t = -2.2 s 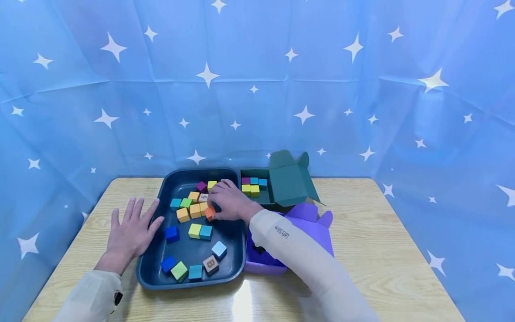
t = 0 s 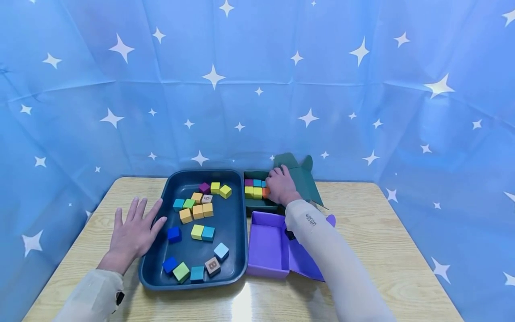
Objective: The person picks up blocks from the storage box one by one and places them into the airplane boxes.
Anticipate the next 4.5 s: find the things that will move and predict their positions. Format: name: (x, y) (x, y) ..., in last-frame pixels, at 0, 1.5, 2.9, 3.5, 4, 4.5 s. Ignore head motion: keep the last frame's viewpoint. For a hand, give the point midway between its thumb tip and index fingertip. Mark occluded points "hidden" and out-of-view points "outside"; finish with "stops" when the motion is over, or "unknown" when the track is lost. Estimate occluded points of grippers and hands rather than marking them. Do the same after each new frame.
teal block: (208, 233) (208, 233) (207, 233) (213, 213) (238, 184) (254, 181)
right hand: (275, 193) (231, 201) (215, 235) (219, 214) (246, 186) (259, 183)

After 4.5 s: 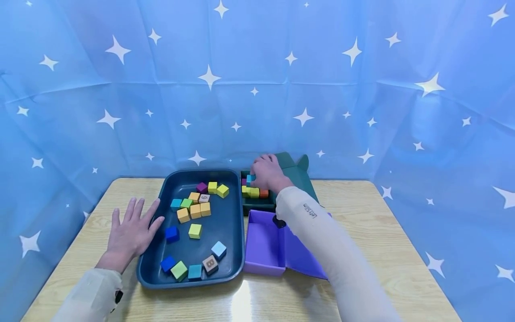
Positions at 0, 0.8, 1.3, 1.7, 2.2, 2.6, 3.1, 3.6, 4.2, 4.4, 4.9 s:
teal block: (250, 180) (245, 192) stops
light blue block: (219, 250) (219, 250) (219, 250) (219, 250) (219, 250) (219, 250) (219, 250) (217, 250) (216, 237) (217, 224) (235, 199)
right hand: (256, 182) (252, 194) (254, 196) (253, 195) (245, 187) (224, 212) (220, 248) (221, 253) (220, 239) (221, 226) (240, 200)

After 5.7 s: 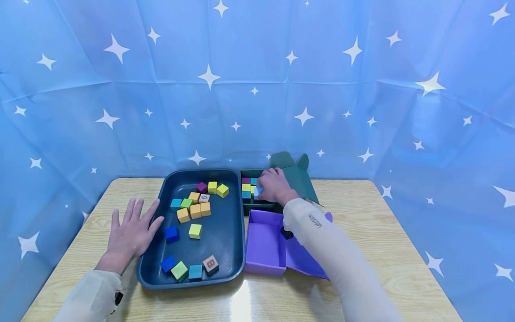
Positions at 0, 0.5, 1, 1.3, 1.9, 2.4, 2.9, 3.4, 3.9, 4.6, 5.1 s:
pale yellow block: (195, 231) (195, 231) (195, 231) (195, 231) (195, 231) (195, 231) (195, 231) (194, 232) (194, 231) (204, 219) (239, 190)
right hand: (263, 193) (262, 196) (262, 196) (261, 195) (251, 188) (224, 206) (203, 219) (199, 230) (197, 233) (207, 220) (244, 192)

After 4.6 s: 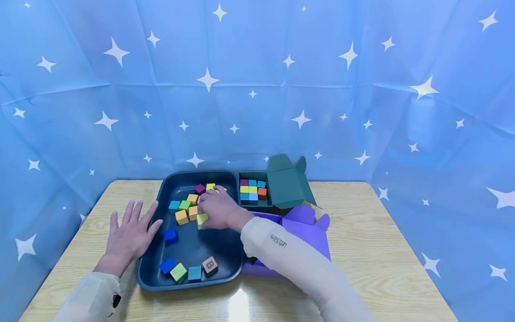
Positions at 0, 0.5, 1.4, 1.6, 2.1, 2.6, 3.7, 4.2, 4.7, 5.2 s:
pale yellow block: (202, 221) (237, 192) (262, 194) stops
right hand: (206, 222) (242, 194) (267, 196) (268, 198) (268, 197) (268, 198) (226, 220) (212, 260) (213, 270) (213, 268)

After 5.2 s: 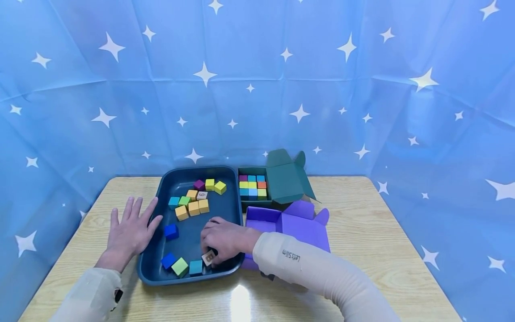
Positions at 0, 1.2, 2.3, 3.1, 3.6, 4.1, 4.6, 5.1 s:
wooden letter B block: (208, 259) (238, 186) (244, 193) (244, 194) stops
right hand: (213, 262) (242, 189) (249, 196) (248, 195) (249, 198) (248, 196) (226, 193) (208, 204)

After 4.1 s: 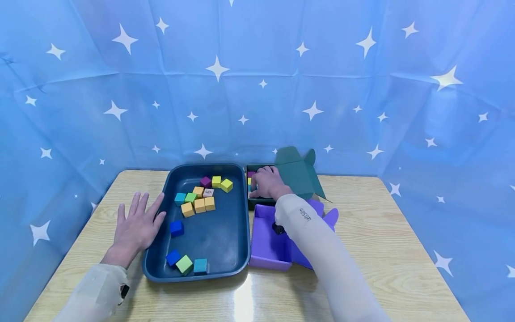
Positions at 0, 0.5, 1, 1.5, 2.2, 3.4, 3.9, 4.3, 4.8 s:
light orange block: (209, 204) (209, 204) (209, 204) (209, 204) (210, 202) (261, 184) (263, 191) (261, 193) (260, 195)
right hand: (257, 193) (235, 190) (217, 200) (216, 204) (217, 202) (268, 186) (269, 193) stops

